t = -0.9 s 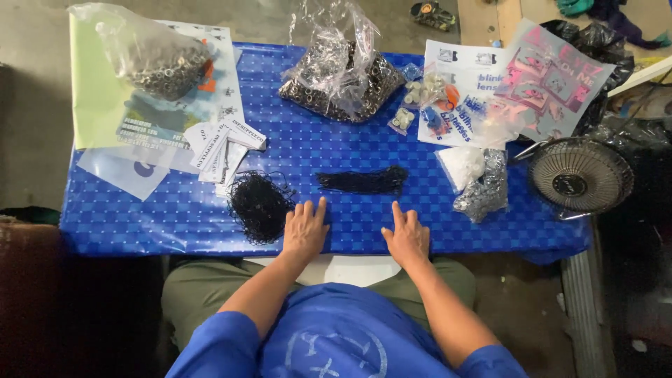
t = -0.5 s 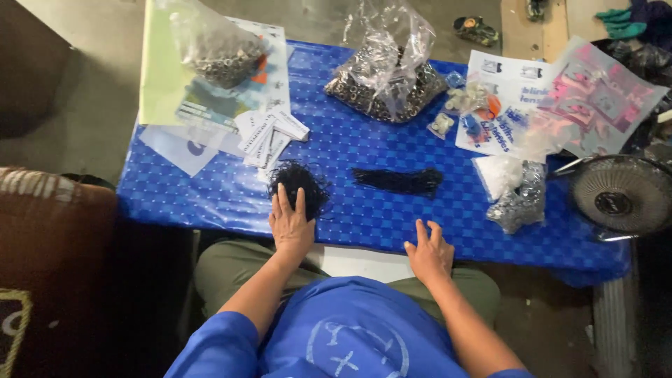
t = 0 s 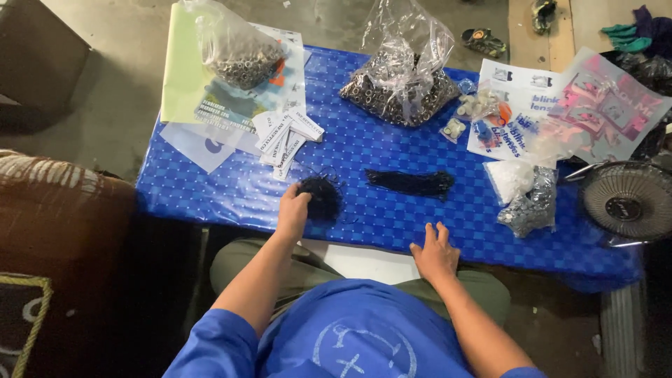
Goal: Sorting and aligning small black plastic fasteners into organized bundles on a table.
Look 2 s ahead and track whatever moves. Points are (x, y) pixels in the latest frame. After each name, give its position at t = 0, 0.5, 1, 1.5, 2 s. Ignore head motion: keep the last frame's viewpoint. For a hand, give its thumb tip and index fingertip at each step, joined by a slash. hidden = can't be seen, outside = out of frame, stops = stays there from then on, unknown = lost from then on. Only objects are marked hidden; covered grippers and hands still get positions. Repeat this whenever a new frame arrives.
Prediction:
left hand: (309, 199)/(310, 188) (309, 197)/(311, 193) (306, 192)/(308, 188) (316, 199)/(299, 182) (337, 193)/(336, 194)
right hand: (414, 245)/(428, 227) (338, 209)/(335, 200) (338, 191)/(340, 193) (351, 189)/(344, 185) (341, 190)/(336, 186)

